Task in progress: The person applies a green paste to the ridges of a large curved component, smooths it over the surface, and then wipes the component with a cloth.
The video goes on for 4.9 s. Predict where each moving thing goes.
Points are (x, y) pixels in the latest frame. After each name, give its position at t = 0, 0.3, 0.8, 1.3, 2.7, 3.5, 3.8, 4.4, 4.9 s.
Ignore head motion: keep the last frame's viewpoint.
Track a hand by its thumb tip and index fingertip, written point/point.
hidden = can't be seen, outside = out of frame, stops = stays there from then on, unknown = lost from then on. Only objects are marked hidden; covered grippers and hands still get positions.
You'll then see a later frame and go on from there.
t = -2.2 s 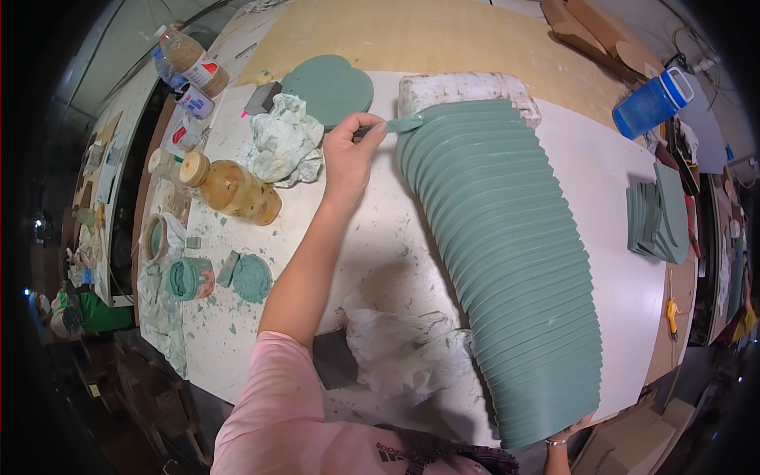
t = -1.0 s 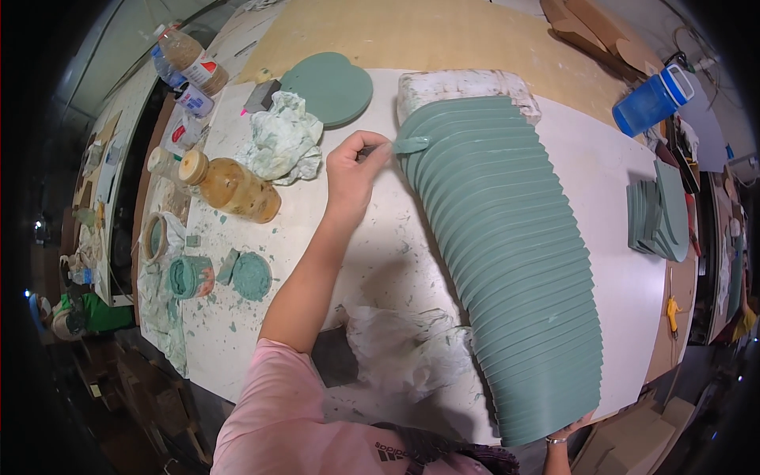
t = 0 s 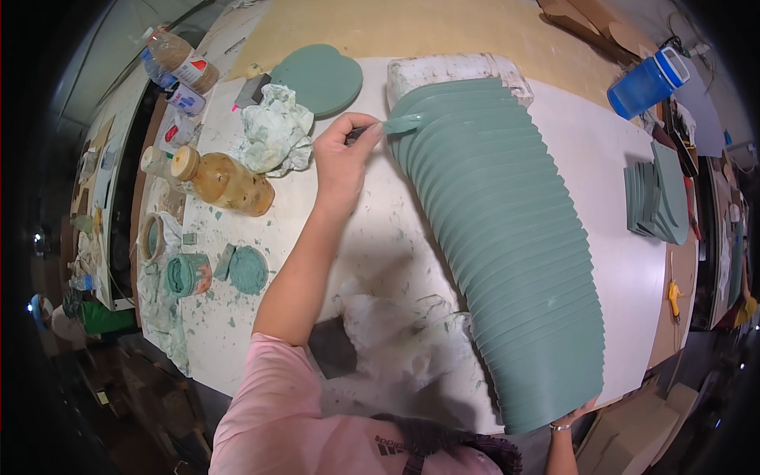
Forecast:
small paste-coated spatula: (388, 126) (377, 167) (391, 228) (232, 278) (241, 287) stops
white wiping cloth: (404, 338) (404, 338) (404, 338) (404, 338) (549, 280) (478, 326) (502, 326) (485, 344) (544, 274)
long ridged stack of green panels: (508, 235) (505, 236) (508, 243) (524, 242) (511, 270) (529, 304) (543, 313) stops
left hand: (381, 129)/(380, 126) (369, 168)/(369, 164) (384, 230)/(383, 223) (235, 270)/(235, 270) (553, 300)/(569, 301) (470, 330)/(481, 312) (497, 323)/(510, 305) (480, 344)/(487, 321) (533, 302)/(563, 285)
right hand: (582, 393)/(587, 377) (583, 391)/(586, 374) (585, 386)/(589, 366) (591, 380)/(596, 361) (585, 393)/(583, 370) (580, 385)/(596, 337) (583, 340)/(580, 281) (572, 341)/(579, 281) (572, 336)/(577, 290)

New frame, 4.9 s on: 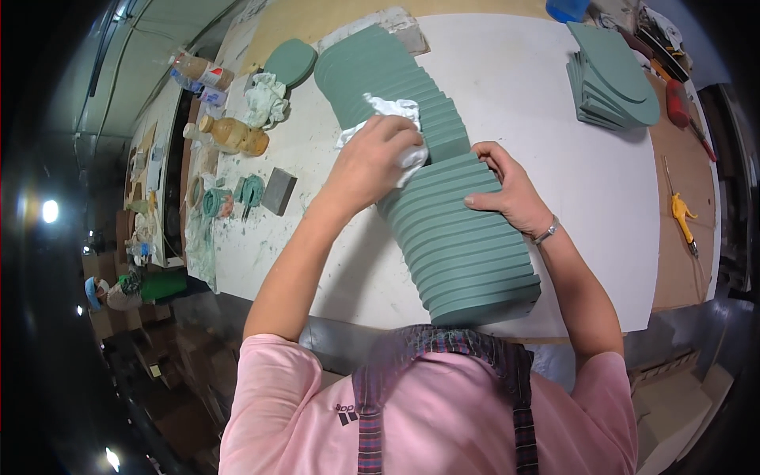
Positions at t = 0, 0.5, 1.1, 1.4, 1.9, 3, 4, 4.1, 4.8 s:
white wiping cloth: (389, 131) (390, 122) (380, 138) (352, 161) (368, 176) (442, 65) (414, 106) (352, 139) (439, 150)
left hand: (401, 160)/(419, 140) (399, 158)/(425, 142) (393, 163)/(405, 155) (355, 171)/(366, 157) (360, 174)/(374, 163) (433, 55)/(455, 37) (415, 130)/(435, 124) (345, 160)/(364, 151) (447, 174)/(475, 157)
right hand: (469, 201)/(471, 158) (467, 198)/(470, 156) (463, 197)/(467, 157) (463, 195)/(470, 155) (463, 194)/(469, 158) (464, 158)/(468, 127) (460, 158)/(457, 137) (460, 159)/(459, 133) (464, 201)/(460, 154)

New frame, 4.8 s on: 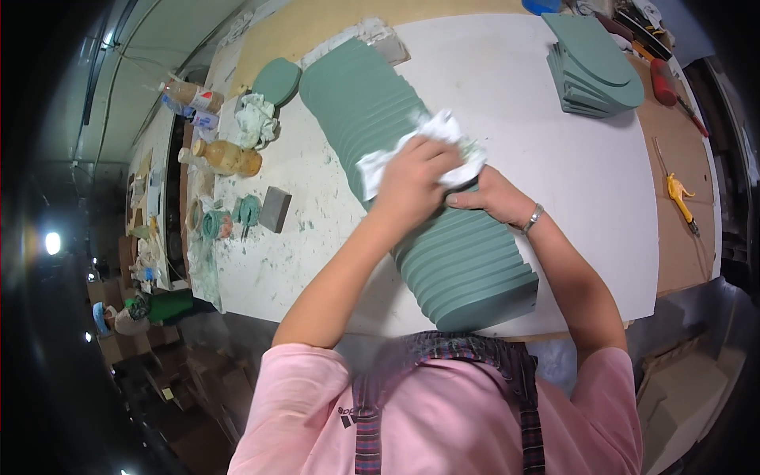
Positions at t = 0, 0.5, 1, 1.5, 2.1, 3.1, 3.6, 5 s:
white wiping cloth: (425, 156) (406, 161) (451, 241) (472, 225) (451, 264) (398, 299) (407, 288) (359, 211)
long ridged stack of green panels: (416, 182) (418, 186) (419, 190) (422, 200) (423, 198) (422, 204) (420, 199) (426, 192)
left hand: (433, 178)/(458, 159) (404, 194)/(430, 176) (456, 270)/(483, 255) (495, 261)/(521, 234) (450, 297)/(478, 273) (395, 317)/(421, 317) (401, 315)/(422, 310) (351, 221)/(358, 202)
right hand: (452, 204)/(445, 158) (450, 200)/(446, 150) (495, 308)/(507, 233) (492, 296)/(499, 236) (494, 292)/(504, 230) (492, 291)/(514, 245) stops

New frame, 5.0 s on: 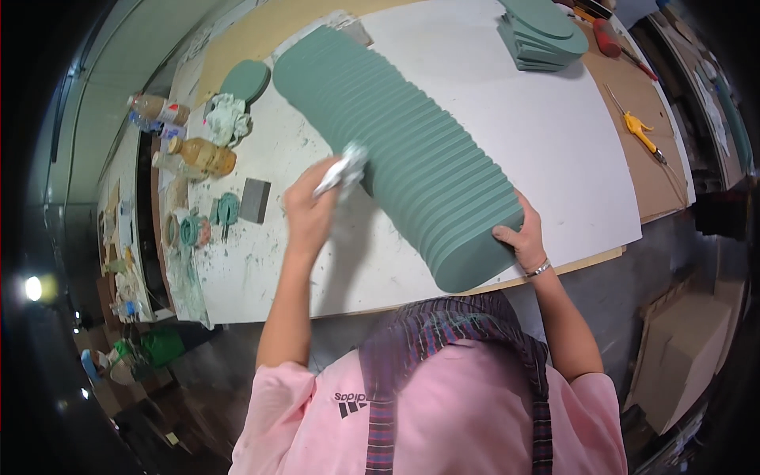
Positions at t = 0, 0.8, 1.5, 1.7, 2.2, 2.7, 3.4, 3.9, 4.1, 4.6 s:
white wiping cloth: (346, 171) (359, 217) (315, 89) (330, 81) (328, 91) (343, 93) (351, 83) (294, 121) (335, 88) (334, 87)
long ridged stack of green panels: (406, 148) (397, 150) (399, 141) stops
left hand: (338, 182)/(343, 162) (354, 242)/(364, 227) (321, 112)/(326, 92) (347, 93)/(357, 81) (350, 95)/(350, 85) (359, 118)/(368, 100) (399, 86)/(405, 77) (283, 115)/(285, 102) (360, 108)/(355, 94) (344, 122)/(349, 103)
right hand: (493, 229)/(502, 186) (506, 191)/(511, 185) (512, 199)/(512, 190) (512, 198)/(509, 191) (513, 204)/(510, 194) (513, 200)/(513, 193) (518, 205)/(519, 200) stops

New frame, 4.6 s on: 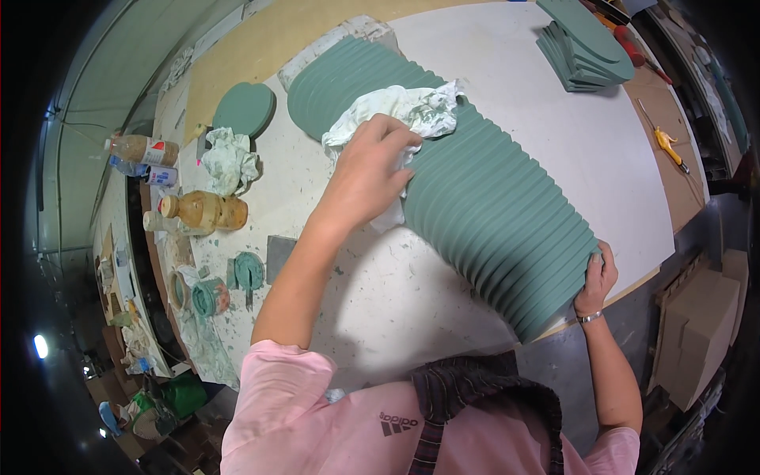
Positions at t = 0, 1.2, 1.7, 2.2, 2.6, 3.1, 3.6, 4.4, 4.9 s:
white wiping cloth: (392, 122) (388, 178) (350, 106) (393, 167) (422, 189) (345, 95) (330, 77) (318, 119) (313, 81)
long ridged stack of green panels: (454, 182) (457, 174) (467, 179) (441, 149) (390, 140) (451, 170) stops
left hand: (409, 170)/(415, 145) (403, 205)/(394, 177) (365, 91)/(359, 69) (547, 292)/(557, 273) (481, 341)/(454, 308) (370, 65)/(377, 50) (368, 72)/(384, 57) (327, 86)/(331, 72) (306, 56)/(312, 45)
right hand: (596, 250)/(589, 244) (599, 242)/(591, 238) (602, 246)/(594, 245) (605, 259)/(598, 251) (568, 249)/(566, 265) (602, 258)/(592, 253) stops

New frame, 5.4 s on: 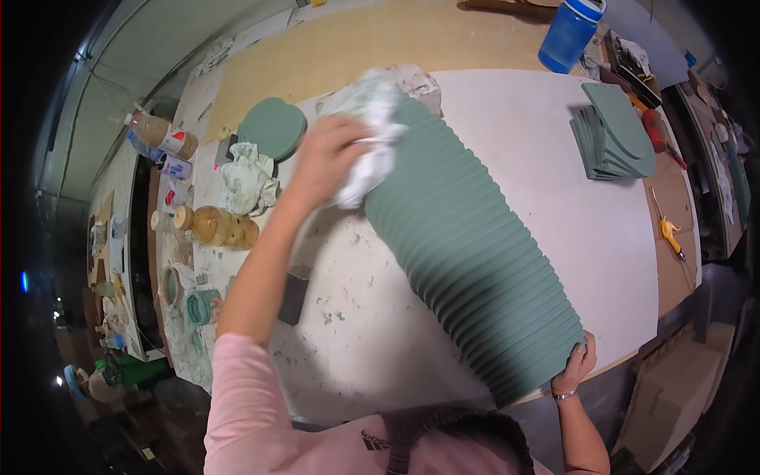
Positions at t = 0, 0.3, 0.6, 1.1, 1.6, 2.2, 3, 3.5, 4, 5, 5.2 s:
small paste-coated spatula: (243, 310) (243, 310) (243, 310) (243, 310) (243, 310) (243, 310) (243, 310) (243, 310) (243, 312) (349, 142) (353, 140)
white wiping cloth: (366, 137) (424, 122) (389, 122) (436, 152) (378, 150) (374, 117) (370, 122) (373, 275) (364, 279) stops
long ridged stack of green panels: (468, 240) (469, 240) (462, 241) (464, 237) (464, 236) (462, 229) (463, 230) (466, 227) (485, 219) (462, 229) (461, 228)
left hand: (366, 147)/(370, 137) (417, 133)/(413, 126) (393, 132)/(387, 128) (450, 171)/(450, 157) (390, 159)/(384, 132) (385, 136)/(381, 122) (402, 130)/(395, 118) (360, 299)/(355, 284) (251, 318)/(246, 314) (339, 145)/(339, 152) (343, 140)/(340, 147)
right hand: (581, 341)/(575, 333) (579, 341)/(573, 332) (579, 338)/(572, 331) (580, 336)/(574, 329) (581, 336)/(575, 330) (584, 339)/(577, 335) (583, 339)/(576, 335) (587, 335)/(583, 326) (598, 329)/(592, 322) (585, 347)/(579, 336) (586, 347)/(580, 336)

